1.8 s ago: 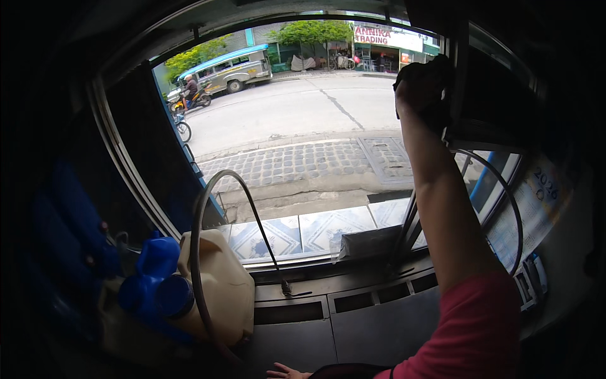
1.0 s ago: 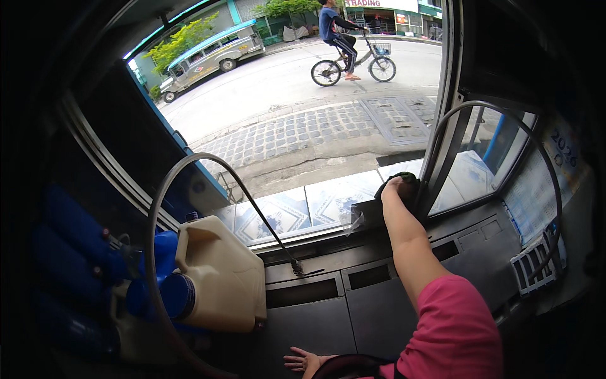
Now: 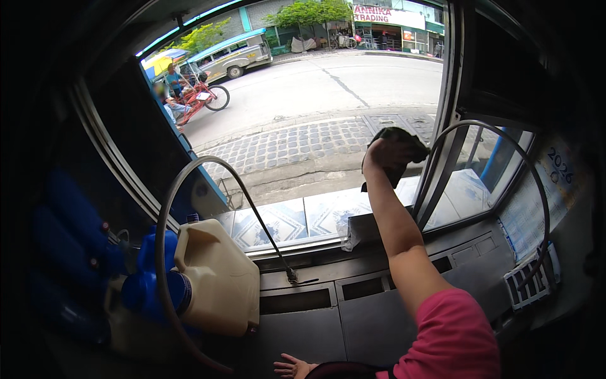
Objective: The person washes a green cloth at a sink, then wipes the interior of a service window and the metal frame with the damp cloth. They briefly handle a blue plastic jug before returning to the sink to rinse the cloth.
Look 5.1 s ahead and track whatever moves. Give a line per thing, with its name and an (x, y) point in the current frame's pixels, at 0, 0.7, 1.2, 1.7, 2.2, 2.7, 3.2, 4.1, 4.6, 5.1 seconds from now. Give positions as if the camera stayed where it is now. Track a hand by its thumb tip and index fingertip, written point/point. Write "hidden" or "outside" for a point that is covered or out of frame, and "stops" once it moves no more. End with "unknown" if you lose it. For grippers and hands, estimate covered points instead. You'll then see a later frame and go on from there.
green cloth: (398, 152) (366, 1) (297, 124) (365, 86) (401, 189) (367, 25) (332, 222) (257, 155) (222, 87) (224, 94)
left hand: (300, 364)/(276, 354) (298, 364)/(280, 353) (327, 364)/(281, 356) stops
right hand: (393, 132)/(411, 140) outside (288, 145)/(272, 133) (345, 101)/(344, 77) (408, 175)/(422, 186) (283, 8)/outside (335, 235)/(324, 230) (253, 184)/(239, 177) (232, 97)/(220, 86) (211, 123)/(193, 116)

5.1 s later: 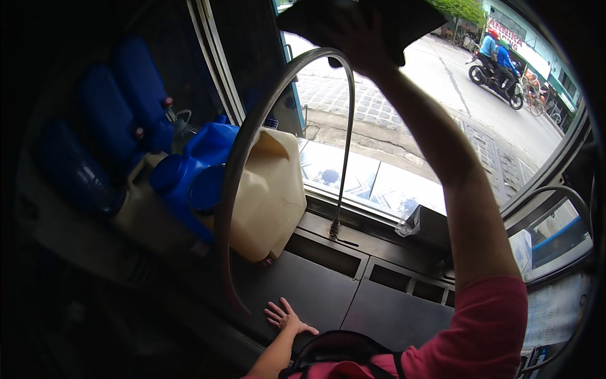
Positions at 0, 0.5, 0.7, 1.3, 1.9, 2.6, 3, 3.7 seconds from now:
green cloth: (365, 21) (379, 173) (417, 15) (390, 199) (518, 23) (510, 158) (468, 71) outside
right hand: (338, 41)/(322, 25) (380, 189)/(369, 182) (415, 38)/(401, 17) (384, 200)/(379, 191) unknown

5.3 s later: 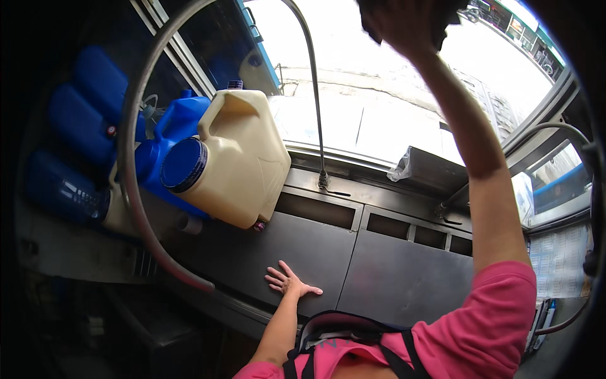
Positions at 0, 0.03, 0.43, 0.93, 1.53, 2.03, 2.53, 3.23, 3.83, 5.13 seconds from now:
green cloth: (412, 17) (397, 22) (337, 142) (351, 163) (407, 197) (330, 278) (288, 290) (328, 340) (283, 271) hidden
beige plastic jug with blue lid: (235, 161) (235, 161) (235, 161) (235, 161) (235, 161) (235, 161) (235, 161) (239, 157) (220, 230) (211, 221)
left hand: (320, 292)/(279, 262) (320, 292)/(279, 262) (320, 291)/(278, 262) (319, 292)/(277, 262) (320, 289)/(279, 258) (303, 283)/(289, 262) (194, 131)/(190, 127) (230, 112)/(227, 103) (202, 206)/(197, 187) (177, 233)/(183, 214)
right hand: (384, 24)/(379, 4) (376, 46)/(370, 32) (337, 154)/(339, 148) (344, 172)/(340, 165) (417, 195)/(410, 185) (351, 265)/(336, 258) (295, 283)/(290, 274) (345, 346)/(337, 324) (280, 280)/(285, 262) unknown

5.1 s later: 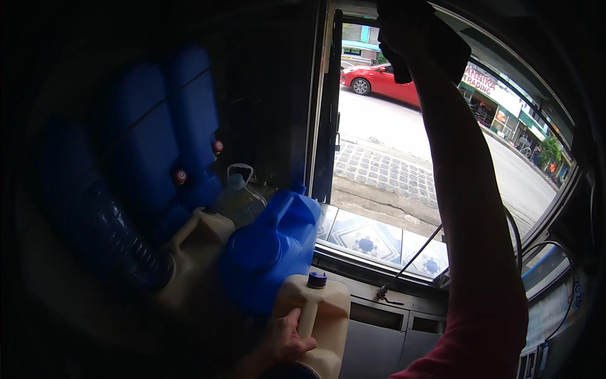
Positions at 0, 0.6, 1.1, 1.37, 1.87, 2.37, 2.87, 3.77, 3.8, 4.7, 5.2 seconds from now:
green cloth: (426, 40) (334, 213) (331, 186) (352, 68) (336, 215) (370, 122) (384, 30) (333, 187) (335, 200) (366, 242) (378, 260)
beige plastic jug with blue lid: (312, 327) (313, 332) (317, 332) (317, 332) (316, 332) (320, 330) (313, 323) (314, 332) (315, 329) (305, 343) (300, 340)
left hand: (313, 341)/(306, 321) (315, 346)/(305, 329) (321, 345)/(307, 331) (324, 342)/(311, 329) (322, 345)/(308, 330) (327, 345)/(315, 330) (316, 341)/(310, 320) (317, 345)/(307, 328) stops
right hand: (381, 13)/(385, 4) (318, 213)/(315, 205) (319, 190)/(317, 181) (350, 36)/(344, 19) (324, 218)/(317, 208) (371, 127)/(369, 117) (387, 35)/(387, 21) (322, 187)/(319, 174) (320, 202)/(318, 190) unknown

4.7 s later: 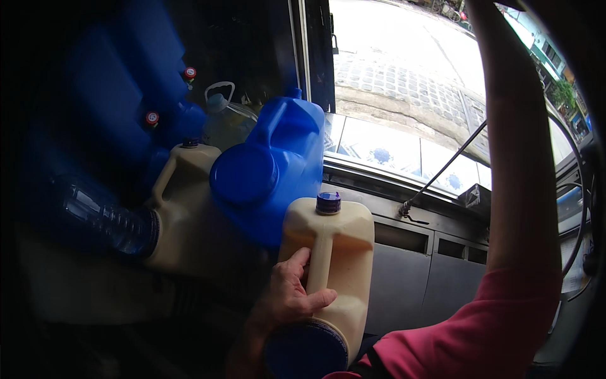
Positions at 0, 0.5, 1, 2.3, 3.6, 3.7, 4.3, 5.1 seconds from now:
green cloth: (382, 152) (397, 172) (481, 37) (377, 193) hidden hidden hidden outside
beige plastic jug with blue lid: (324, 282) (325, 273) (324, 279) (333, 292) (332, 250) (332, 246) (347, 192) (359, 188)
left hand: (333, 294)/(327, 262) (333, 295)/(325, 266) (333, 295)/(325, 265) (350, 290)/(346, 259) (350, 234)/(343, 232) (353, 223)/(346, 223) (366, 149)/(360, 157) (385, 245)/(374, 221)

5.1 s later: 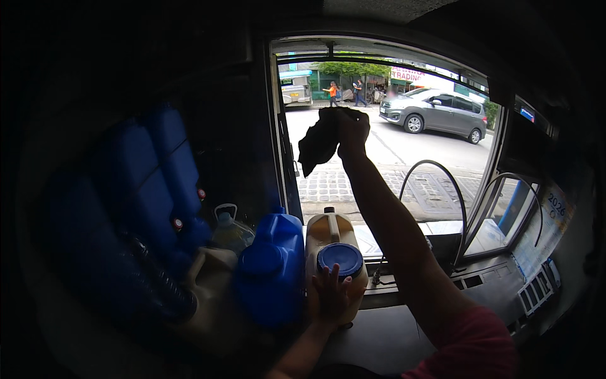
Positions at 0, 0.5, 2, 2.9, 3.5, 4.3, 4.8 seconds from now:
green cloth: (327, 135) (315, 57) (318, 48) (280, 111) (282, 85) (307, 147) (448, 99)
left hand: (364, 290)/(350, 273) (367, 293)/(353, 277) (367, 294)/(351, 285) (367, 289)/(353, 280) (367, 289)/(352, 281) (362, 287)/(343, 277) (331, 257)/(312, 248)
right hand: (338, 112)/(346, 112) (307, 78)/(300, 60) (312, 50)/(307, 40) (273, 118)/(274, 107) (275, 73)/(279, 68) (321, 125)/(318, 127) (453, 81)/(459, 87)

